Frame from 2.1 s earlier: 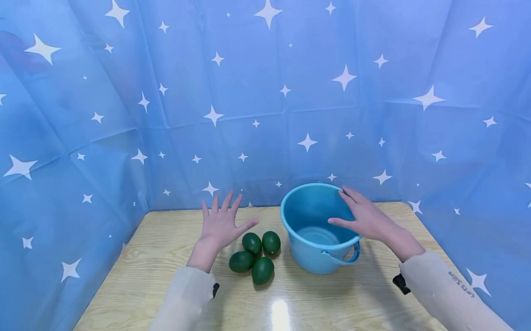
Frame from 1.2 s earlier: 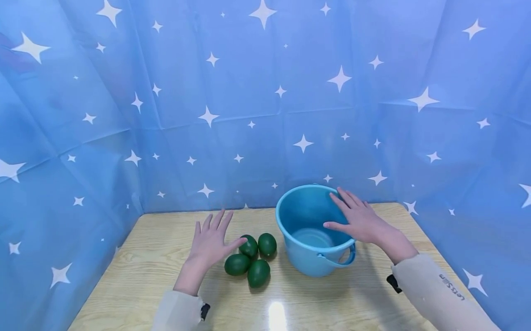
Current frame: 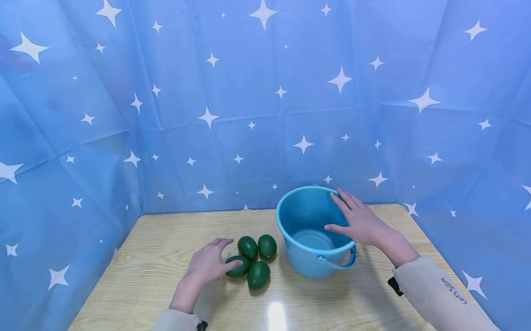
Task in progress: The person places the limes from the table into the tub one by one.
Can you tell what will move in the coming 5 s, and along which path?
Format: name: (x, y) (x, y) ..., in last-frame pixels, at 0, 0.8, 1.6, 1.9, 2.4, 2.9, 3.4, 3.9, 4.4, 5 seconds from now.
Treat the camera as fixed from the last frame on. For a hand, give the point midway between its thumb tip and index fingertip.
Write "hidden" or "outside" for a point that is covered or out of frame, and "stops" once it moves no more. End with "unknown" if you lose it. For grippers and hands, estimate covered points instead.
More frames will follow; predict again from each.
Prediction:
left hand: (244, 252) (245, 260) (246, 265) (245, 265) (245, 265) (244, 265) (244, 265) (241, 265) stops

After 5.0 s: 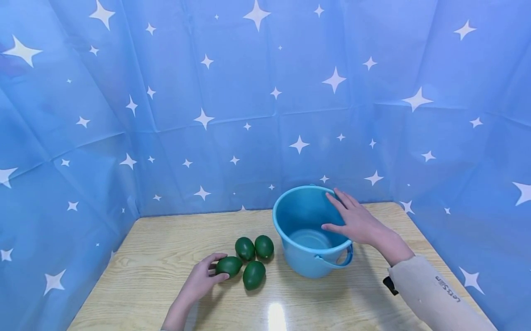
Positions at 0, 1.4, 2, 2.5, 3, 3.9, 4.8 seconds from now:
green lime: (229, 267) (230, 264) (231, 262) (232, 261) (232, 261) (235, 259) (240, 255)
left hand: (235, 266) (236, 263) (237, 260) (237, 259) (239, 259) (241, 257) (245, 253)

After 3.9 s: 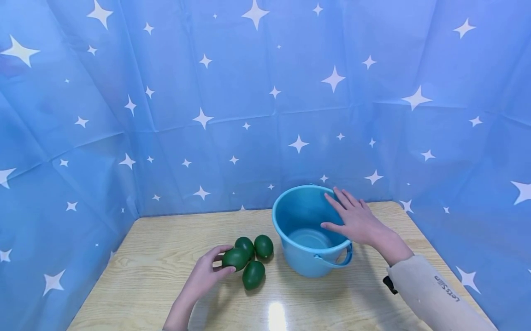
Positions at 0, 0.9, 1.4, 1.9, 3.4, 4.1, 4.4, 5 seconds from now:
green lime: (235, 259) (239, 255) (240, 252) (242, 251) (247, 245) (251, 242) (253, 240) (256, 236)
left hand: (241, 257) (244, 253) (246, 251) (248, 249) (252, 243) (257, 240) (258, 238) (261, 235)

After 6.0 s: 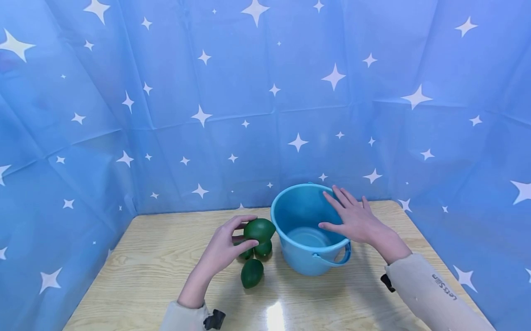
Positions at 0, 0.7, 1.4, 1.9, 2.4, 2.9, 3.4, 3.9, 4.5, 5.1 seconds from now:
green lime: (259, 230) (261, 227) (266, 222) (268, 219) (271, 217) (274, 215) (278, 212) (283, 211) (287, 210) (291, 208)
left hand: (264, 229) (266, 225) (271, 221) (274, 218) (277, 215) (280, 213) (284, 211) (288, 210) (293, 208) (297, 207)

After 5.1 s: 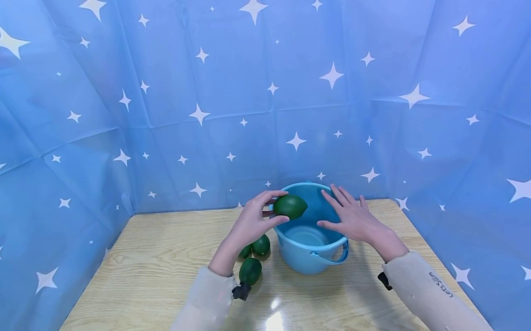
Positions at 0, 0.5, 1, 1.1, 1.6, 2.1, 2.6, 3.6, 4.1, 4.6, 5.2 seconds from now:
green lime: (290, 207) (292, 207) (294, 207) (294, 207) (295, 206) (295, 208) (296, 208) (296, 206) (322, 244) stops

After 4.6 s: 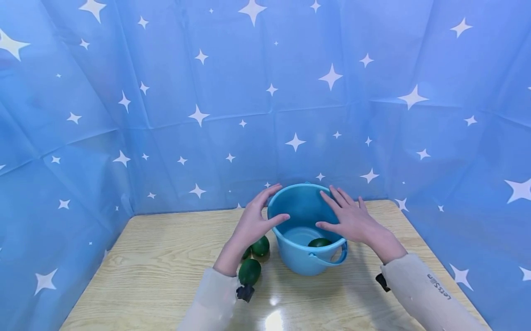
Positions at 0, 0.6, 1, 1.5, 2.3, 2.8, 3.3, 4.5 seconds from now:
left hand: (292, 200) (289, 201) (286, 202) (281, 202) (274, 205) (270, 207) (267, 212) (261, 221)

